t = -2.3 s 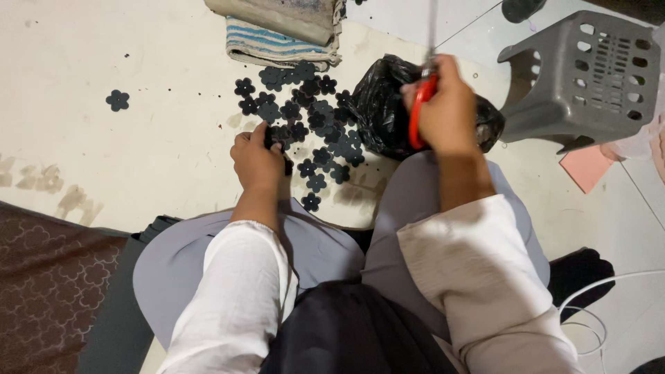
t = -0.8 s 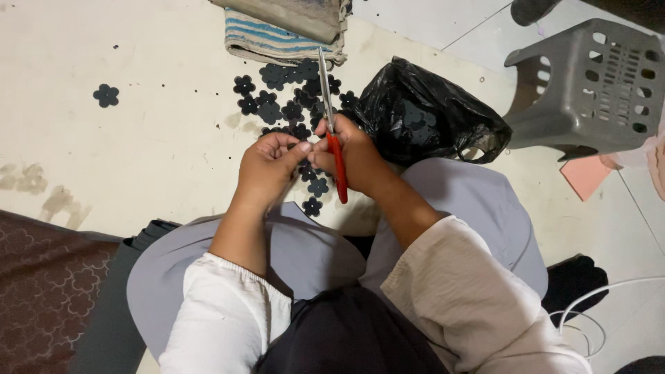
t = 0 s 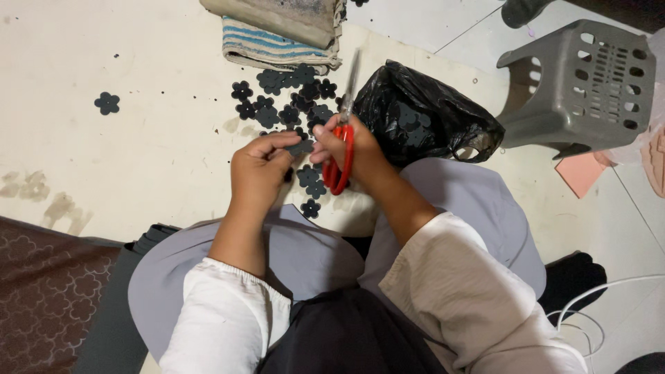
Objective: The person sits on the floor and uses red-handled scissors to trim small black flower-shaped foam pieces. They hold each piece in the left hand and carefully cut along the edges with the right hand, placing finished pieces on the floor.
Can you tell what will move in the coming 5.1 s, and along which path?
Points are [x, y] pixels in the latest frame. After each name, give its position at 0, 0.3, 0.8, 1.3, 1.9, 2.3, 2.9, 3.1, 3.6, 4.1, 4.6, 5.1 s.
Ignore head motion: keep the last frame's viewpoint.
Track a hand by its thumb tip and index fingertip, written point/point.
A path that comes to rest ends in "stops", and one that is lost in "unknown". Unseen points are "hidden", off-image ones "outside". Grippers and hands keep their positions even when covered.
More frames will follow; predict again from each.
red-handled scissors: [344, 121] [344, 115] [338, 120] [339, 121] [336, 119] [338, 119] [345, 115] [344, 114] [356, 108] [367, 109] [440, 80] [341, 114]
left hand: [294, 150]/[298, 137] [284, 146]/[288, 124] [290, 130]/[294, 142] [298, 142]/[302, 150] [280, 148]/[296, 148] [288, 146]/[298, 146] [290, 132]/[301, 141] [267, 123]/[288, 141] [296, 143]/[300, 137] [285, 134]/[296, 125] [296, 149]/[291, 132] [299, 139]/[291, 126]
right hand: [315, 130]/[325, 126] [316, 144]/[328, 122] [311, 151]/[321, 127] [312, 153]/[322, 128] [310, 153]/[319, 128] [311, 152]/[321, 128] [311, 142]/[326, 121] [312, 145]/[326, 119] [322, 129]/[336, 107] [362, 104]/[358, 103] [407, 102]/[439, 83] [325, 132]/[342, 100]

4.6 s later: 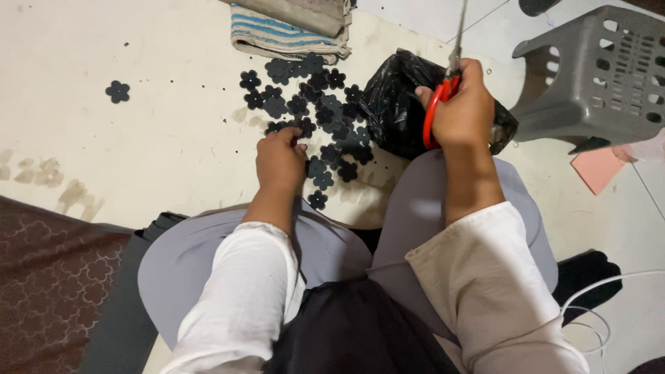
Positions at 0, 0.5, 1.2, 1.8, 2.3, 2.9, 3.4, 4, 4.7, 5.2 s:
red-handled scissors: [453, 71] [351, 105] [331, 114] [341, 112] [353, 104] [349, 105] [349, 105] [355, 101] [354, 101] [373, 93]
black foam flower: [303, 128] [301, 133] [306, 145] [312, 144] [311, 140] [307, 136] [306, 135] [307, 131] [315, 121] [314, 125]
left hand: [305, 140]/[300, 123] [308, 131]/[300, 117] [301, 134]/[304, 133] [305, 139]/[306, 139] [300, 135]/[303, 135] [311, 133]/[308, 127] [304, 124]/[307, 135] [309, 140]/[304, 133] [311, 134]/[309, 116] [307, 130]/[306, 116]
right hand: [418, 93]/[452, 73] [334, 123]/[352, 91] [306, 143]/[312, 116] [316, 135]/[321, 109] [318, 131]/[329, 107] [321, 136]/[328, 109] [321, 137]/[329, 111] [323, 128]/[335, 106] [324, 128]/[335, 101] [337, 110]/[351, 88]

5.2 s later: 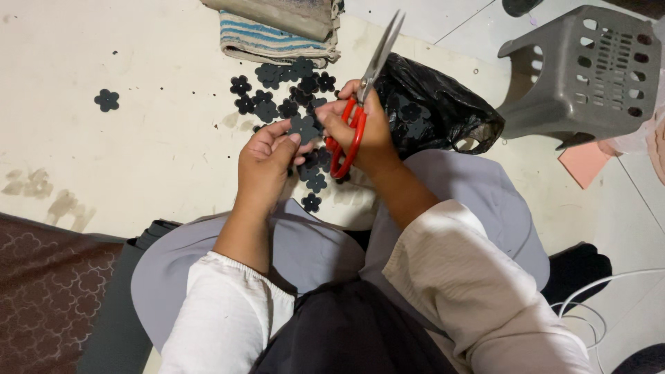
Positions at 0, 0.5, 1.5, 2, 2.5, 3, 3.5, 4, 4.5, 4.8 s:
red-handled scissors: [362, 96] [345, 102] [331, 117] [345, 103] [304, 134] [311, 127] [313, 126] [311, 127] [333, 112] [335, 108]
black foam flower: [304, 129] [300, 133] [300, 132] [302, 135] [279, 123] [275, 116] [275, 115] [276, 115] [293, 119] [299, 124]
left hand: [297, 134]/[296, 120] [283, 137]/[287, 118] [297, 141]/[298, 143] [294, 140]/[299, 138] [267, 124]/[273, 123] [272, 126]/[277, 124] [273, 127]/[281, 122] [271, 127]/[277, 121] [279, 129]/[286, 127] [286, 131]/[292, 129]
right hand: [326, 114]/[340, 92] [314, 132]/[327, 109] [306, 141]/[320, 116] [316, 137]/[328, 108] [301, 159]/[312, 120] [310, 150]/[312, 110] [307, 144]/[316, 109] [302, 144]/[314, 115] [309, 125]/[316, 107] [314, 132]/[321, 110]

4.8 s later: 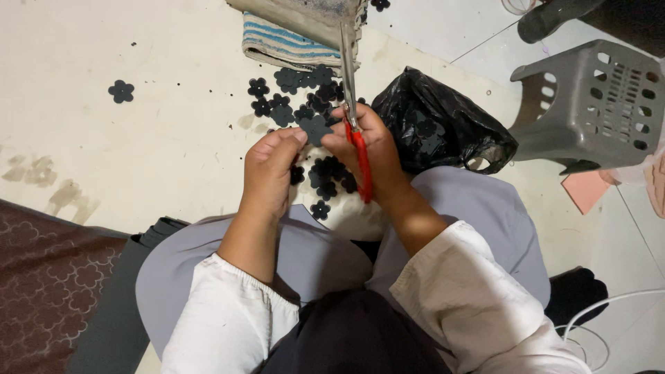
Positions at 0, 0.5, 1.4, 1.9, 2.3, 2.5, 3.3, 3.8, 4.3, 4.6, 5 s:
red-handled scissors: [351, 117] [336, 127] [348, 120] [323, 144] [317, 147] [315, 146] [315, 146] [313, 144] [317, 141] [312, 146] [310, 146]
black foam flower: [314, 130] [306, 142] [298, 138] [286, 123] [280, 124] [277, 123] [279, 123] [277, 121] [278, 119] [274, 118] [271, 119]
left hand: [301, 135]/[306, 134] [293, 128]/[305, 144] [296, 133]/[303, 131] [286, 125]/[291, 129] [284, 123]/[283, 127] [280, 123]/[279, 127] [283, 121]/[282, 127] [282, 119]/[280, 126] [280, 121]/[282, 119] [278, 120]/[278, 121] [274, 119]/[271, 123]
right hand: [329, 139]/[337, 118] [318, 153]/[322, 122] [330, 139]/[330, 122] [317, 163]/[308, 148] [313, 164]/[306, 160] [311, 165]/[301, 159] [308, 161]/[300, 159] [306, 161]/[297, 153] [309, 156]/[310, 156] [309, 163]/[305, 155] [305, 162]/[302, 157]

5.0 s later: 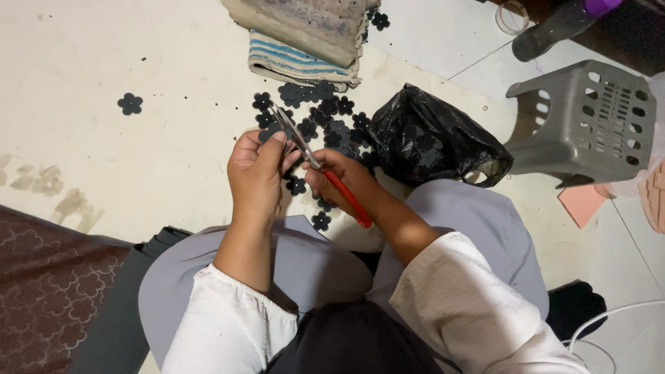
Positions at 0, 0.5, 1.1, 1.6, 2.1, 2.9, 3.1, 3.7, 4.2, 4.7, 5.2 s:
red-handled scissors: [312, 159] [314, 157] [316, 157] [313, 159] [314, 158] [313, 161] [316, 157] [359, 130] [354, 128] [354, 129] [313, 165]
black foam flower: [274, 133] [278, 134] [277, 134] [274, 134] [274, 133] [274, 135] [276, 133] [306, 153] [305, 153] [292, 150] [283, 139]
left hand: [277, 134]/[274, 137] [282, 133]/[279, 136] [280, 134]/[277, 134] [279, 134]/[276, 136] [279, 134]/[276, 135] [278, 134]/[275, 135] [281, 136]/[278, 135] [302, 165]/[309, 157] [306, 159]/[309, 147] [291, 145]/[292, 146] [279, 134]/[280, 141]
right hand: [306, 175]/[304, 170] [310, 174]/[309, 172] [314, 171]/[311, 173] [310, 177]/[308, 169] [311, 174]/[308, 170] [309, 180]/[309, 171] [312, 176]/[311, 166] [324, 156]/[336, 131] [322, 155]/[337, 127] [326, 156]/[333, 134] [306, 191]/[303, 172]

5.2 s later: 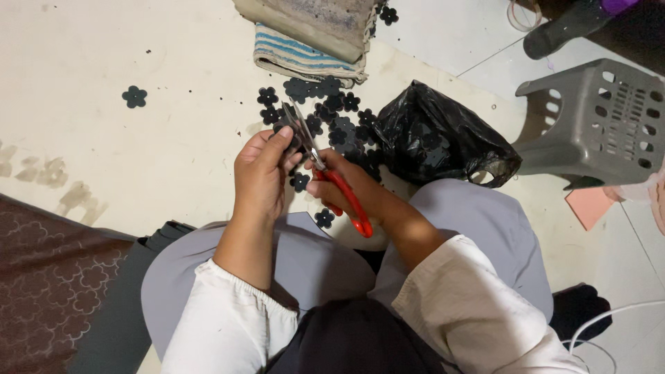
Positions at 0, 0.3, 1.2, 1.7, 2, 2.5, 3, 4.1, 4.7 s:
red-handled scissors: [317, 161] [320, 160] [320, 158] [320, 156] [320, 158] [342, 134] [335, 134] [486, 89] [391, 146]
black foam flower: [288, 134] [288, 132] [291, 131] [290, 131] [290, 133] [293, 132] [317, 149] hidden hidden
black foam flower: [299, 182] [299, 182] [299, 182] [299, 182] [299, 182] [299, 182] hidden [313, 164] [326, 150]
left hand: [283, 130]/[285, 136] [287, 129]/[289, 135] [290, 128]/[293, 135] [286, 126]/[287, 134] [286, 129]/[287, 136] [294, 134]/[298, 126] [314, 155]/[312, 154] [326, 164]/[315, 158] [330, 153]/[323, 151]
right hand: [310, 187]/[307, 168] [314, 182]/[312, 169] [313, 177]/[311, 167] [315, 174]/[312, 169] [314, 177]/[308, 166] [327, 155]/[329, 139] [325, 153]/[335, 122] [460, 94]/[490, 76] [367, 165]/[377, 144]

